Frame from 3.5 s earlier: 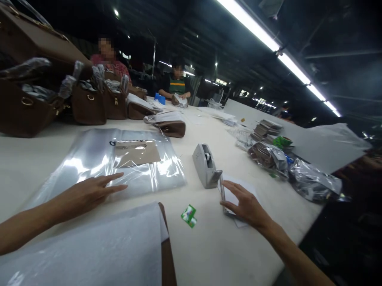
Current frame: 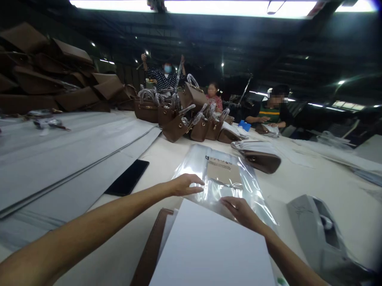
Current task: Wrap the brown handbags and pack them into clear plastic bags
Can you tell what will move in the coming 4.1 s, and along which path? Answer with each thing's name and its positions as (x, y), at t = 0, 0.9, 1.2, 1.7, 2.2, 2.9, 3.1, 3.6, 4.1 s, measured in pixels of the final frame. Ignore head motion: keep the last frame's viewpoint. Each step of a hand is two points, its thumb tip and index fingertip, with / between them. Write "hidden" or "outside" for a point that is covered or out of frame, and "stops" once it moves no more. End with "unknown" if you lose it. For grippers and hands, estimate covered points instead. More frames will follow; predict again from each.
small green packets: (282, 281) outside outside hidden hidden hidden hidden hidden hidden
brown cardboard insert: (224, 173) (224, 173) (224, 173) (224, 173) (224, 173) (224, 173) (224, 173) (224, 177) (232, 180)
left hand: (203, 192)/(205, 186) (210, 193)/(209, 193) (205, 191)/(205, 189) (209, 195)/(211, 194) (212, 192)/(211, 193) (211, 196)/(210, 196) (209, 190)/(207, 193) (211, 193)/(206, 194) (181, 166)/(181, 170)
right hand: (223, 203)/(220, 206) outside/(275, 276) outside/(279, 281) outside unknown

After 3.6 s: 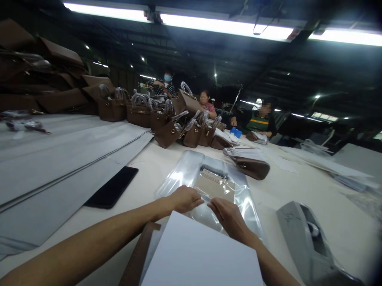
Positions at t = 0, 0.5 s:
brown cardboard insert: (216, 184) (224, 188)
left hand: (203, 202)/(198, 203) (172, 174)/(172, 177)
right hand: (213, 206)/(215, 211) (234, 215)/(233, 215)

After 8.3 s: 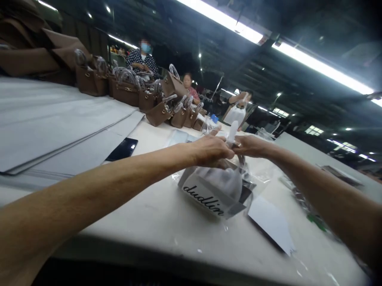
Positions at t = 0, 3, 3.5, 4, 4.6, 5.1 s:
brown handbag wrapped in white foam: (215, 184) hidden (277, 181) (277, 181) hidden hidden
white paper sheet: (206, 197) hidden (271, 179) (271, 179) hidden hidden
clear plastic bag with logo: (216, 179) hidden (278, 178) (278, 178) hidden hidden
brown handbag wrapped in white foam: hidden (237, 145) (237, 145) (232, 143) (226, 142) (226, 140)
left hand: (226, 169)/(232, 158) (293, 115)/(299, 104) (201, 150)/(202, 148) (190, 167)/(194, 164) stops

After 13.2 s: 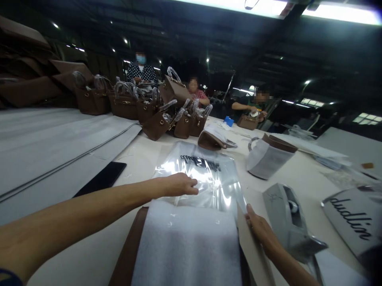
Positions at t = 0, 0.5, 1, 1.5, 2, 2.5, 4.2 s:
clear plastic bag with logo: (200, 179) (199, 184) (209, 177) (215, 180) (209, 182) (204, 177) (203, 183)
brown cardboard insert: (254, 248) (257, 195) (243, 198) (231, 200) (218, 185) (207, 174) (207, 174)
white paper sheet: hidden hidden hidden (352, 264) (352, 264) (352, 264) (204, 245)
left hand: (188, 188)/(194, 194) (188, 197)/(202, 173) (194, 174)/(212, 173) (215, 184)/(228, 187) (207, 194)/(222, 198) (192, 182)/(210, 190) outside/(197, 230)
right hand: (247, 205)/(242, 223) (280, 192)/(272, 190) unknown

